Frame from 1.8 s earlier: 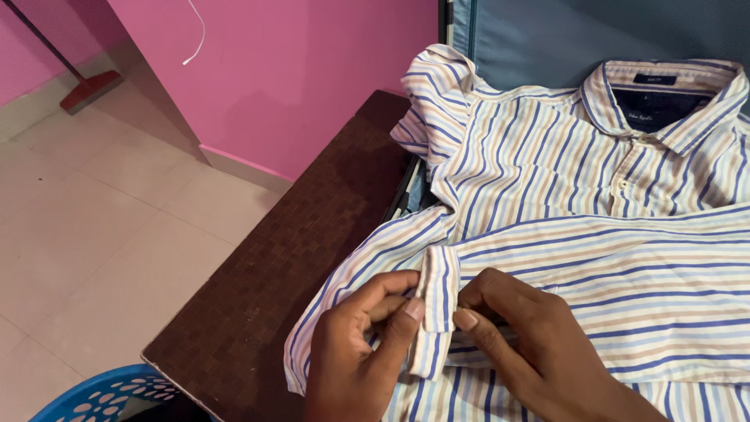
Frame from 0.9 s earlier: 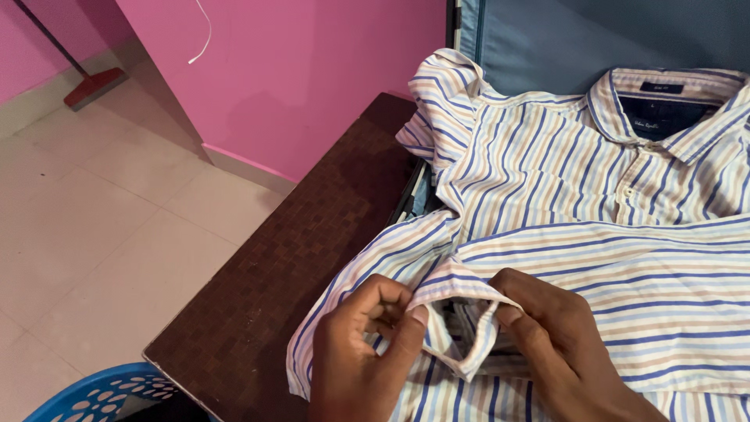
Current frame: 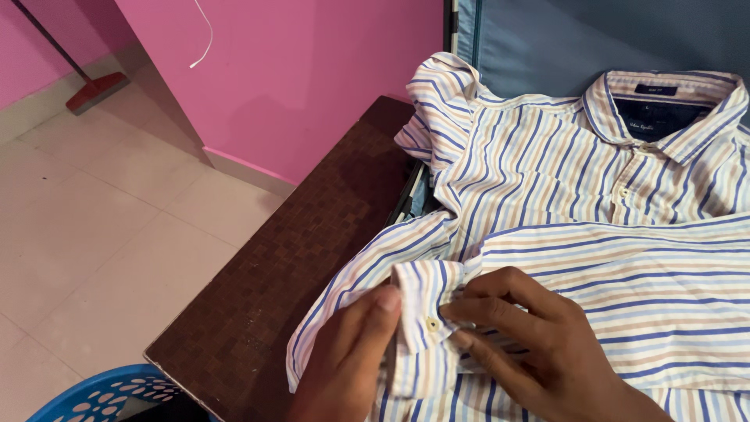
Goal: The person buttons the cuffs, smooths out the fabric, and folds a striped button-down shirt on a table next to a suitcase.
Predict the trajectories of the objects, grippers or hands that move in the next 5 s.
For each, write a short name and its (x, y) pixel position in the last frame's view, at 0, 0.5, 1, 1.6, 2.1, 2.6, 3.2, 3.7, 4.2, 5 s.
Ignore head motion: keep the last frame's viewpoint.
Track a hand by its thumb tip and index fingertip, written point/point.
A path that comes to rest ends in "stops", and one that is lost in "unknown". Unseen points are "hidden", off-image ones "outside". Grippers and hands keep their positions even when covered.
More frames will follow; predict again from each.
striped button-down shirt: (604, 275) (602, 275) (601, 276) (600, 277) (609, 273) (604, 274) (634, 271) (645, 308) (648, 317) (632, 324)
left hand: (390, 342)/(399, 288) (443, 357)/(436, 323) (451, 334)/(422, 327) (429, 309)/(426, 291) (382, 277)/(406, 281) (364, 289)/(387, 259) (357, 294)/(365, 258) (363, 289)/(389, 275) (358, 262)/(402, 238) outside
right hand: (466, 342)/(451, 313) (476, 331)/(476, 319) (475, 309)/(479, 321) (477, 304)/(476, 303) (507, 268)/(491, 282) (464, 305)/(463, 283) (519, 258)/(510, 265) (544, 231)/(511, 236) (565, 361)/(552, 264) (608, 384)/(604, 344)

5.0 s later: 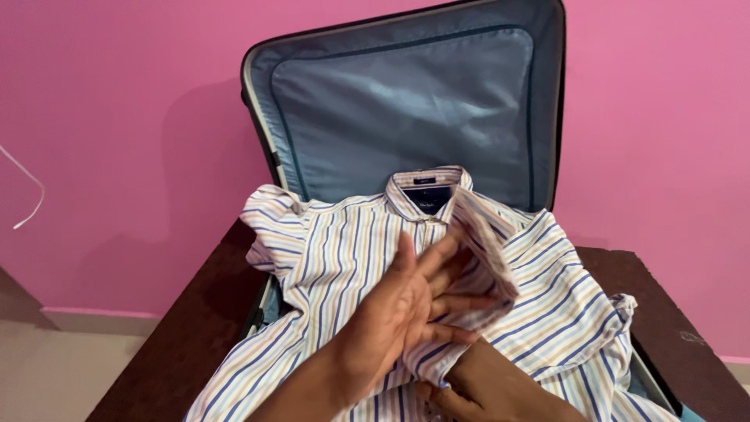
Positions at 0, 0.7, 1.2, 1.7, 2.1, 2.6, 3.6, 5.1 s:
striped button-down shirt: (422, 340) (424, 320) (434, 324) (426, 320) (428, 317) (426, 315) (430, 319) (433, 315)
left hand: (398, 233)/(469, 233) (389, 284)/(380, 279) (396, 283)/(388, 285) (382, 261)/(383, 271) (391, 279)/(385, 266) (395, 291)/(390, 272) (391, 292)/(394, 285) (438, 344)/(430, 342)
right hand: (437, 394)/(440, 366) (470, 362)/(483, 364) (481, 379)/(523, 389) outside/(465, 406) (476, 412)/(466, 390) (481, 400)/(481, 363) (495, 387)/(515, 351) (463, 401)/(463, 382)

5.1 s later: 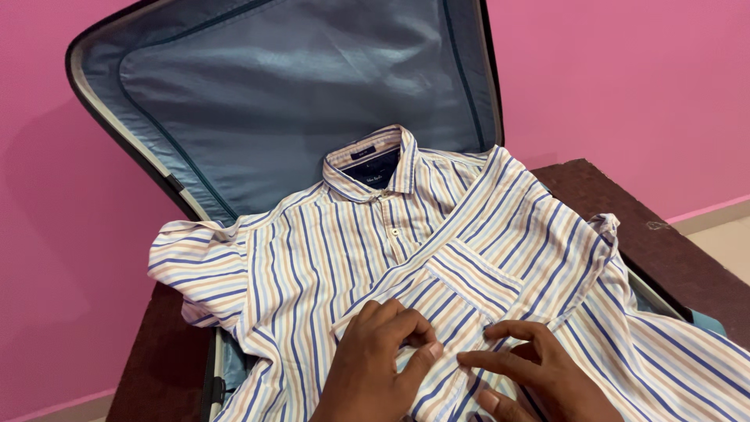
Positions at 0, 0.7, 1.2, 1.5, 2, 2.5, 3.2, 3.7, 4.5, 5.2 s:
left hand: (436, 350)/(425, 350) (426, 340)/(415, 345) (445, 339)/(438, 326) (441, 334)/(437, 333) (436, 338)/(436, 330) (446, 342)/(444, 339) (447, 353)/(443, 334) (436, 365)/(450, 351) (437, 366)/(461, 336) (434, 360)/(458, 334)
right hand: (479, 388)/(471, 363) (470, 404)/(464, 368) (477, 390)/(478, 333) (478, 394)/(473, 338) (481, 407)/(468, 348) (472, 403)/(475, 333) (475, 389)/(486, 345) (479, 409)/(472, 387) (481, 383)/(474, 363) (482, 380)/(493, 324)

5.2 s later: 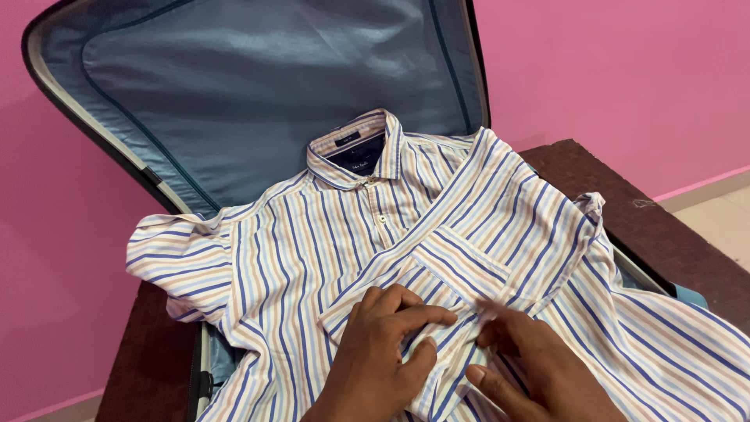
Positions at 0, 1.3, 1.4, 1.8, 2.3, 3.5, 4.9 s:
striped button-down shirt: (405, 291) (409, 291) (407, 290) (408, 293) (406, 285) (411, 305) (407, 297)
left hand: (426, 348)/(450, 322) (437, 324)/(441, 311) (429, 319)/(432, 308) (413, 310)/(393, 264) (425, 356)/(481, 337) (409, 314)/(368, 251) (376, 313)/(383, 279)
right hand: (474, 366)/(485, 310) (473, 365)/(488, 317) (476, 364)/(489, 321) (471, 368)/(476, 304) (502, 343)/(509, 292) (495, 356)/(492, 299) (503, 309)/(494, 288)

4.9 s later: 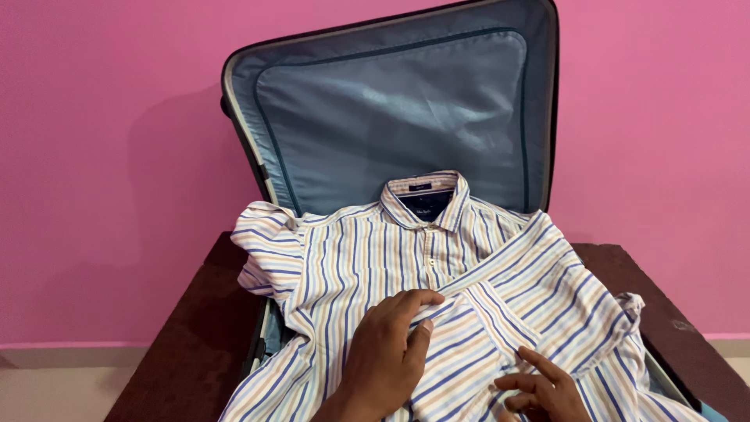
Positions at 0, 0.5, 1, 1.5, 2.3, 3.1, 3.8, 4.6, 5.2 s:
striped button-down shirt: (439, 334) (429, 332) (425, 330) (439, 335) (473, 372) (473, 364) (370, 357) (378, 352) (389, 380)
left hand: (426, 326)/(438, 301) (407, 310)/(420, 283) (383, 290)/(383, 280) (437, 340)/(426, 310) (566, 264)/(558, 259) (403, 192)/(397, 192) (321, 269)/(319, 264) (369, 310)/(362, 287) (376, 345)/(331, 284)
right hand: (523, 382)/(518, 359) (477, 392)/(464, 351) (510, 396)/(503, 341) (572, 378)/(563, 329) (616, 329)/(628, 290) (610, 347)/(574, 330) (407, 321)/(424, 348) (437, 376)/(416, 345) outside/(505, 421)

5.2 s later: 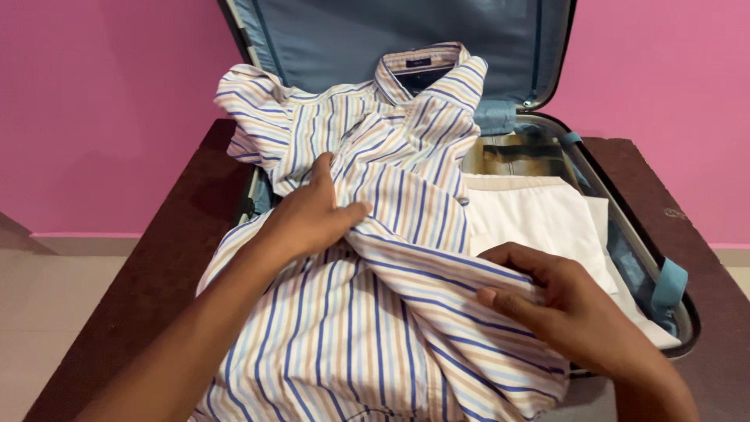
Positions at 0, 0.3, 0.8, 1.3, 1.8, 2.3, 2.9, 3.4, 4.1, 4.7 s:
striped button-down shirt: (369, 240) (368, 235) (353, 223) (344, 222) (287, 218) (301, 185) (309, 175) (298, 173) (298, 174) (307, 165)
left hand: (360, 212)/(319, 157) (326, 197)/(310, 147) (307, 181)/(298, 144) (271, 159)/(271, 131) (131, 162)/(129, 135) (233, 119)/(220, 99) (370, 126)/(362, 93) (407, 163)/(398, 181) (369, 123)/(367, 85) (395, 160)/(431, 157)
right hand: (478, 295)/(478, 277) (431, 306)/(421, 291) (411, 318)/(400, 293) (412, 301)/(418, 247) (310, 323)/(279, 285) (394, 132)/(388, 119) (426, 147)/(434, 115) (432, 134)/(434, 111) (416, 174)/(403, 172) (418, 166)/(439, 106)

